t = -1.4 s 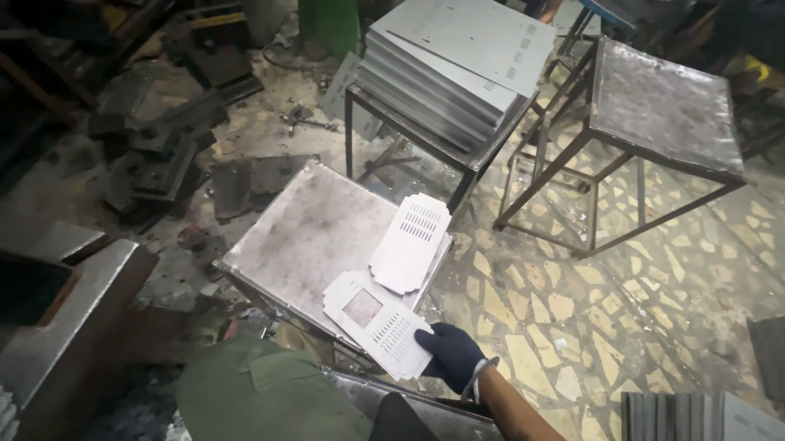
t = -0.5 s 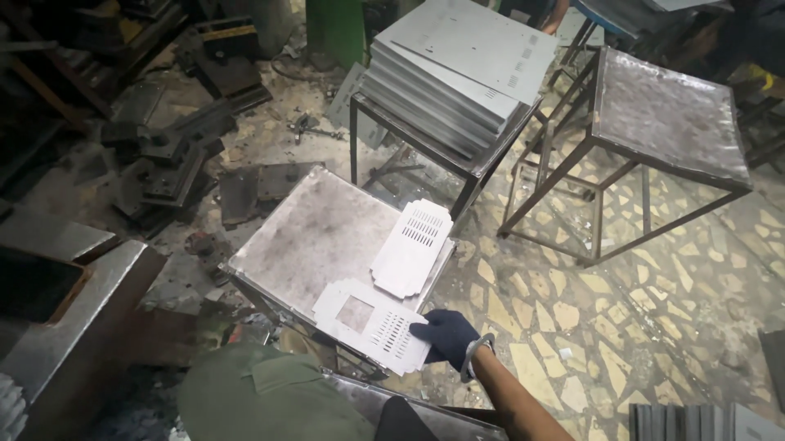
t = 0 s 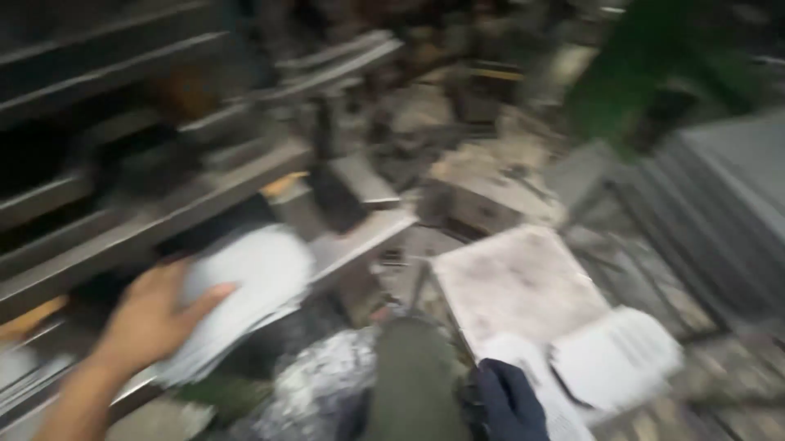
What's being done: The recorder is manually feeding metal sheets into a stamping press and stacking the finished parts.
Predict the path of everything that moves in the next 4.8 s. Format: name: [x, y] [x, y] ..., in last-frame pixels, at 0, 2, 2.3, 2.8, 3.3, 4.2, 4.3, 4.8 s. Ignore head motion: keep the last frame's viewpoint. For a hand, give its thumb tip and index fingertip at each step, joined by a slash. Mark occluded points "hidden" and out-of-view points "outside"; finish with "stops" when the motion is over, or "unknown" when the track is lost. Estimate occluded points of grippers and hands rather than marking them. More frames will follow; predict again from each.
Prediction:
stack of notched vented plates: [235, 300] [250, 364] [107, 297] [111, 274] [146, 255] [141, 261] [132, 255] [154, 266]
left hand: [221, 292]/[183, 265] [218, 380]/[209, 377] [96, 371]/[29, 317] [89, 320]/[60, 308] [131, 305]/[105, 275] [142, 313]/[100, 283] [145, 315]/[106, 289] [145, 306]/[135, 284]

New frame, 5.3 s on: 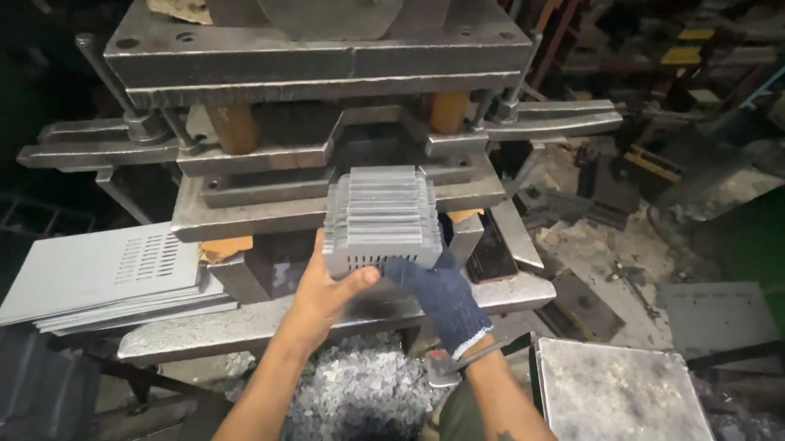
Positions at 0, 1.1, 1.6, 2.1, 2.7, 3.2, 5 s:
stack of notched vented plates: [381, 223] [677, 413] outside outside outside outside hidden
left hand: [375, 275]/[355, 220] [619, 346]/[559, 357] [677, 428]/[636, 365] outside/[714, 429] [619, 429]/[588, 422] outside [302, 261]/[296, 265]
right hand: [393, 267]/[394, 250] [648, 393]/[627, 382] outside outside outside outside outside

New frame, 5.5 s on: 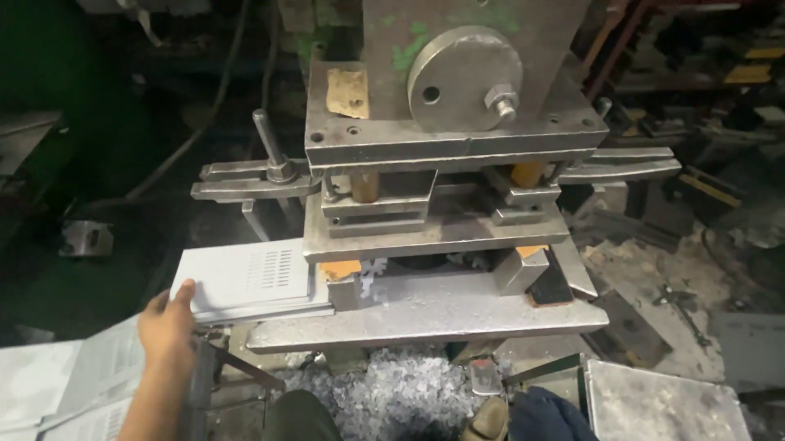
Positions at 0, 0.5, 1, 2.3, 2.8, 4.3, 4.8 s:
stack of rectangular vented sheets: [245, 279] [213, 287] [178, 319] [76, 394] [73, 398] [119, 374] [119, 374]
vented metal sheet: hidden hidden hidden hidden [72, 389] hidden [210, 179]
left hand: [184, 281]/[173, 289] [159, 304]/[145, 306] [128, 346]/[105, 357] outside outside unknown
right hand: [552, 391]/[527, 379] [461, 363]/[447, 335] [287, 285]/[282, 276] [249, 272]/[256, 265] [273, 299]/[266, 292] [278, 318]/[269, 320] [204, 201]/[211, 205]

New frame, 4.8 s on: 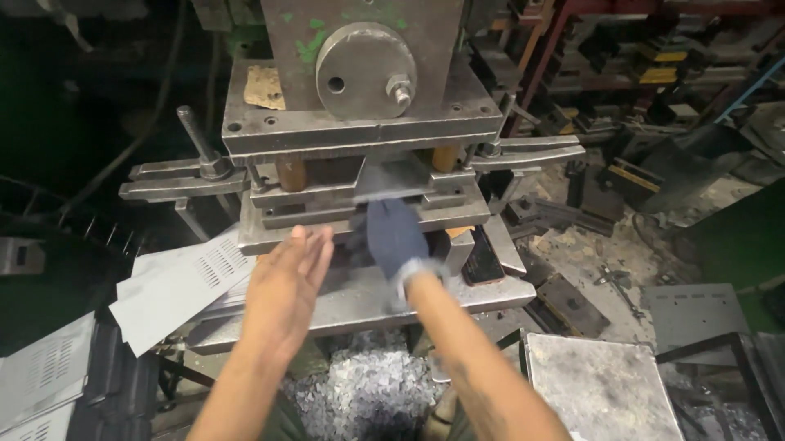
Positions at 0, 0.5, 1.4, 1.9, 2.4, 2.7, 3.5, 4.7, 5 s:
stack of rectangular vented sheets: [186, 288] [193, 285] [186, 283] [190, 281] [186, 285] [186, 289] [214, 288] stops
vented metal sheet: [386, 190] hidden hidden hidden hidden hidden [373, 289] [376, 288] [377, 283]
vented metal sheet: [182, 292] [183, 285] [179, 287] [181, 286] [178, 288] [180, 292] [176, 293] [344, 237] [387, 191]
left hand: [293, 235]/[313, 233] [212, 297]/[169, 274] [235, 323]/[174, 273] [234, 320]/[176, 273] [233, 320]/[174, 272] [234, 321]/[174, 273] [128, 340]/[104, 359] [261, 276]/[276, 275] [297, 235]/[320, 236]
right hand: [375, 204]/[373, 207] [382, 205]/[386, 205] [376, 202]/[381, 206] [376, 200]/[380, 203] [389, 185]/[383, 176] [373, 182]/[378, 191] [397, 307]/[386, 316] [360, 301]/[352, 303] [373, 194]/[373, 200]

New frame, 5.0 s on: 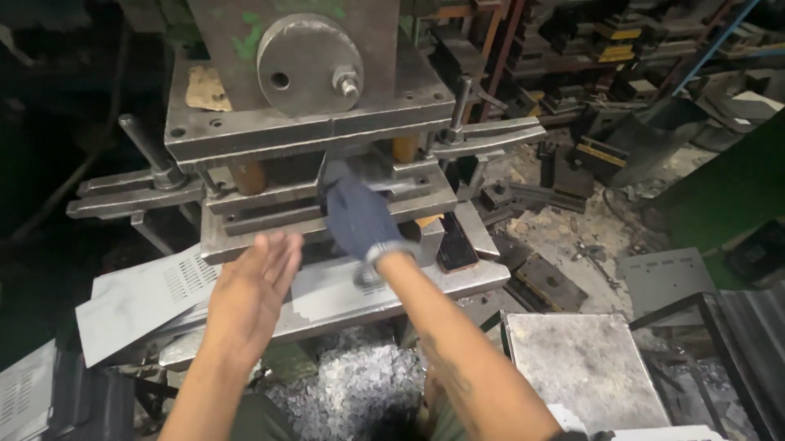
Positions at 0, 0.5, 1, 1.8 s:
vented metal sheet: [343, 187] hidden hidden [322, 207]
left hand: [255, 242]/[282, 241] [179, 317]/[131, 301] [194, 335]/[144, 296] [165, 338]/[142, 297]
right hand: [332, 192]/[334, 198] [341, 190]/[348, 195] [338, 185]/[347, 194] [352, 212]/[339, 222]

